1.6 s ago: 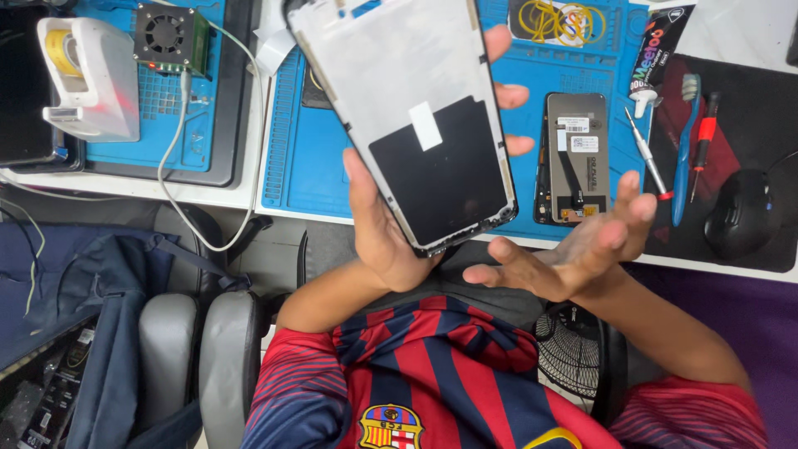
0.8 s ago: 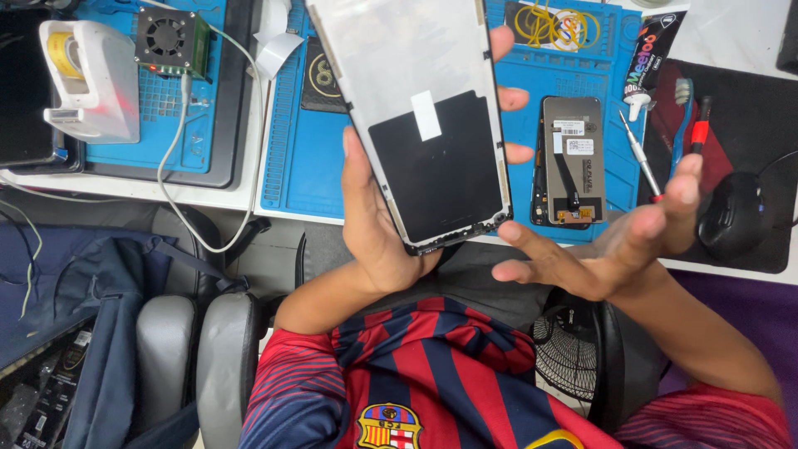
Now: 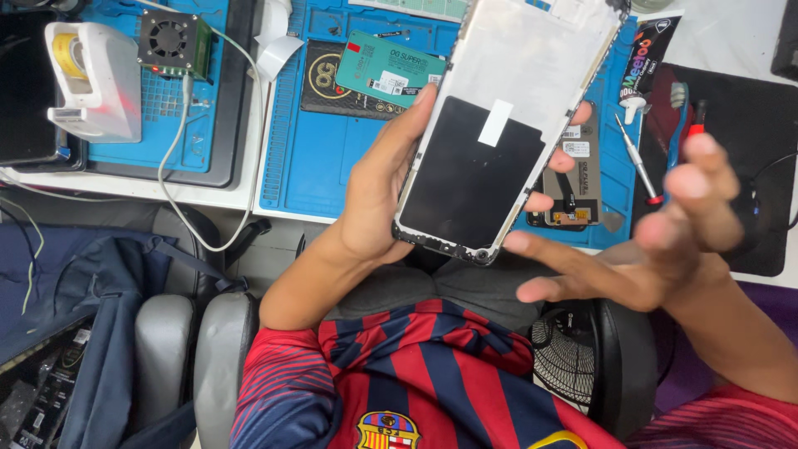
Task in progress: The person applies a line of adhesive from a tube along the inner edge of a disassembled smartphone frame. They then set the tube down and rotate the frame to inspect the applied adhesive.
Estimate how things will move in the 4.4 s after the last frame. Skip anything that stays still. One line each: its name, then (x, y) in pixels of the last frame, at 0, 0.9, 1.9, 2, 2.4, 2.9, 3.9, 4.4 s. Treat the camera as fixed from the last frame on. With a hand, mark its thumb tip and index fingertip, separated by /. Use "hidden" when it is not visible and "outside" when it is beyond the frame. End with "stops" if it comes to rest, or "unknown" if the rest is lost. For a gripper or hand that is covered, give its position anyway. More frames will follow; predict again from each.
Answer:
disassembled smartphone frame: (505, 112) (519, 140) (508, 157) (504, 160) (498, 170) (494, 171) (491, 203) (489, 209)
left hand: (420, 83)/(535, 89) (449, 100)/(537, 129) (446, 117)/(500, 163) (449, 115)/(493, 168) (446, 121)/(496, 168) (442, 122)/(491, 170) (438, 152)/(468, 192) (430, 158)/(466, 193)
right hand: (529, 291)/(517, 238) (508, 335)/(481, 269) (511, 338)/(479, 271) (508, 331)/(479, 255) (509, 348)/(468, 274) (505, 342)/(473, 269) (522, 342)/(491, 274) (536, 338)/(511, 267)

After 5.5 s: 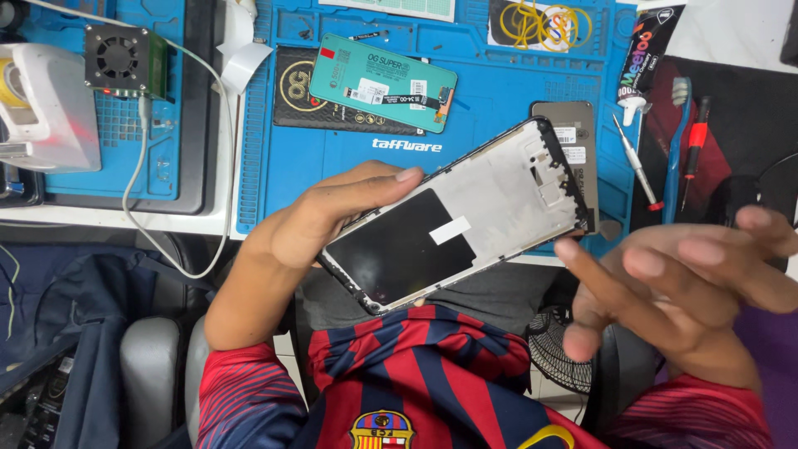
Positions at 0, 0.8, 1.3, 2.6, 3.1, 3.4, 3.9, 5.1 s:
disassembled smartphone frame: (454, 218) (442, 224) (431, 230) (416, 247) (447, 200) (444, 155) (415, 143) (415, 132)
left hand: (384, 177)/(421, 192) (373, 193)/(411, 191) (354, 209)/(397, 191) (363, 153)/(411, 208) (161, 86)/(434, 129) (232, 229)/(450, 50) (245, 185)/(445, 28) (256, 119)/(470, 50)
right hand: (561, 351)/(549, 254) (535, 333)/(518, 250) (546, 334)/(528, 248) (496, 309)/(596, 232) (479, 265)/(721, 297) (458, 243)/(672, 285) (454, 311)/(470, 269) (498, 328)/(490, 241)

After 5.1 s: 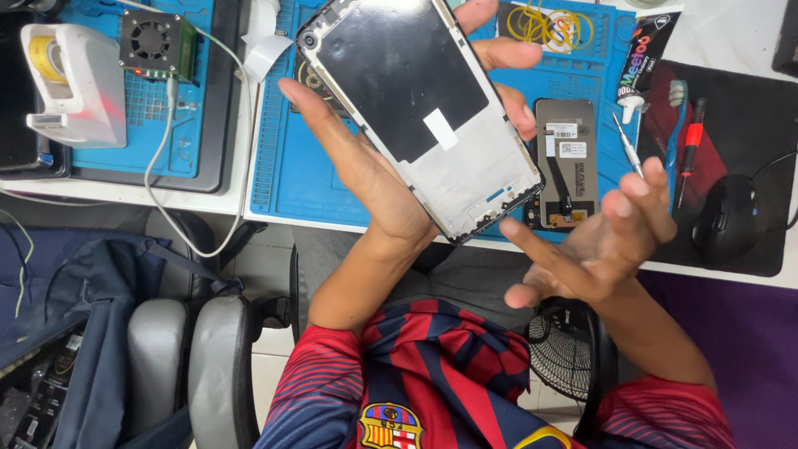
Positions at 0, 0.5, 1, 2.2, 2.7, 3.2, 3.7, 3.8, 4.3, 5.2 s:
disassembled smartphone frame: (421, 110) (420, 110) (414, 109) (401, 111) (397, 111) (404, 112) (416, 113) (426, 118) (488, 128) (505, 136)
left hand: (274, 94)/(475, 33) (269, 103)/(466, 20) (265, 95)/(466, 31) (255, 91)/(461, 27) (254, 80)/(467, 24) (267, 64)/(473, 38) (302, 41)/(480, 45) (314, 36)/(489, 46) (435, 1)/(551, 64) (499, 8)/(589, 96)
right hand: (502, 311)/(494, 223) (485, 307)/(475, 219) (496, 295)/(489, 209) (500, 307)/(487, 224) (501, 315)/(488, 225) (508, 314)/(494, 233) (508, 325)/(492, 245) (502, 321)/(486, 244) (503, 345)/(474, 274) (525, 345)/(530, 295)

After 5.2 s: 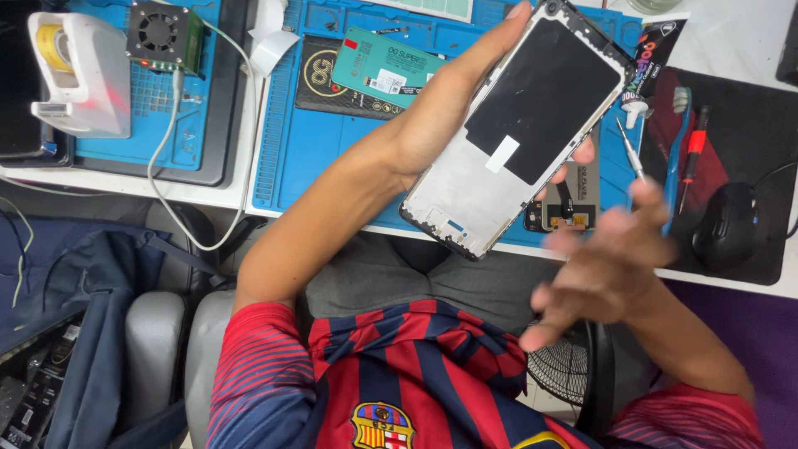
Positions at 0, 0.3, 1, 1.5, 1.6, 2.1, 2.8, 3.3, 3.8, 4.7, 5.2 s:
disassembled smartphone frame: (515, 135) (518, 138) (518, 135) (517, 139) (521, 140) (514, 145) (507, 149) (502, 153) (497, 160) (484, 175) (483, 179)
left hand: (515, 8)/(599, 99) (519, 9)/(600, 104) (521, 9)/(597, 102) (524, 10)/(598, 102) (531, 14)/(604, 103) (522, 23)/(591, 110) (513, 35)/(584, 118) (512, 43)/(580, 121) (511, 48)/(578, 104) (500, 65)/(554, 128) (501, 72)/(561, 127)
right hand: (526, 344)/(534, 291) (502, 333)/(515, 299) (537, 347)/(555, 291) (543, 359)/(563, 294) (525, 362)/(523, 307) (518, 357)/(510, 297) (550, 339)/(575, 265) (546, 342)/(573, 275) (545, 347)/(564, 288) (555, 344)/(570, 283) (544, 347)/(547, 293)

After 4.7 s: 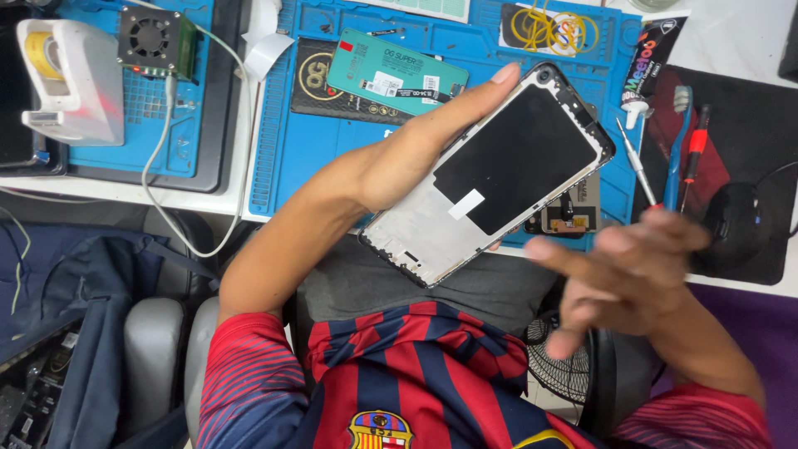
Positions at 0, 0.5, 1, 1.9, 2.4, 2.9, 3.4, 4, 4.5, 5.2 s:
disassembled smartphone frame: (484, 182) (484, 186) (481, 189) (475, 195) (476, 194) (471, 193) (468, 194) (467, 199) (460, 200) (454, 210)
left hand: (500, 73)/(555, 135) (502, 79)/(562, 134) (499, 82)/(559, 131) (493, 88)/(548, 149) (496, 89)/(542, 155) (491, 97)/(526, 177) (495, 97)/(535, 167) (495, 106)/(532, 167) (490, 108)/(526, 164) (484, 119)/(513, 177)
right hand: (555, 352)/(570, 293) (544, 355)/(547, 302) (522, 350)/(510, 297) (521, 343)/(514, 283) (536, 333)/(541, 266) (567, 344)/(580, 276) (550, 344)/(559, 281) (542, 323)/(552, 259) (564, 325)/(584, 256) (561, 319)/(553, 276)

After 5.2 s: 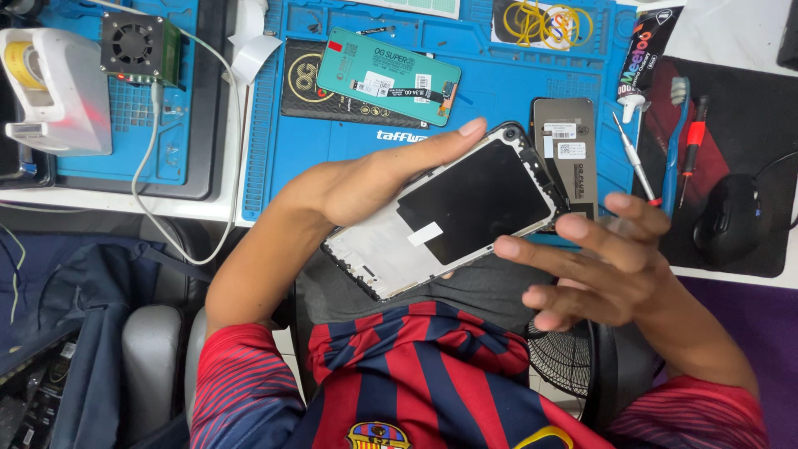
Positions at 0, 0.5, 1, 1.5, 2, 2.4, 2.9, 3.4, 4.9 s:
disassembled smartphone frame: (443, 215) (437, 218) (431, 221) (427, 222) (424, 218) (407, 206) (406, 204) (405, 201) (412, 211)
left hand: (466, 122)/(504, 176) (461, 127)/(496, 178) (459, 134)/(482, 183) (454, 135)/(481, 179) (446, 127)/(478, 164) (409, 108)/(456, 128) (400, 110)/(447, 118) (400, 106)/(451, 117) (419, 118)/(463, 142)
right hand: (555, 321)/(544, 280) (554, 321)/(548, 275) (594, 324)/(623, 239) (575, 342)/(608, 249) (560, 330)/(602, 245) (571, 334)/(611, 251) (549, 339)/(566, 260) (546, 323)/(582, 231) (533, 308)/(566, 230)

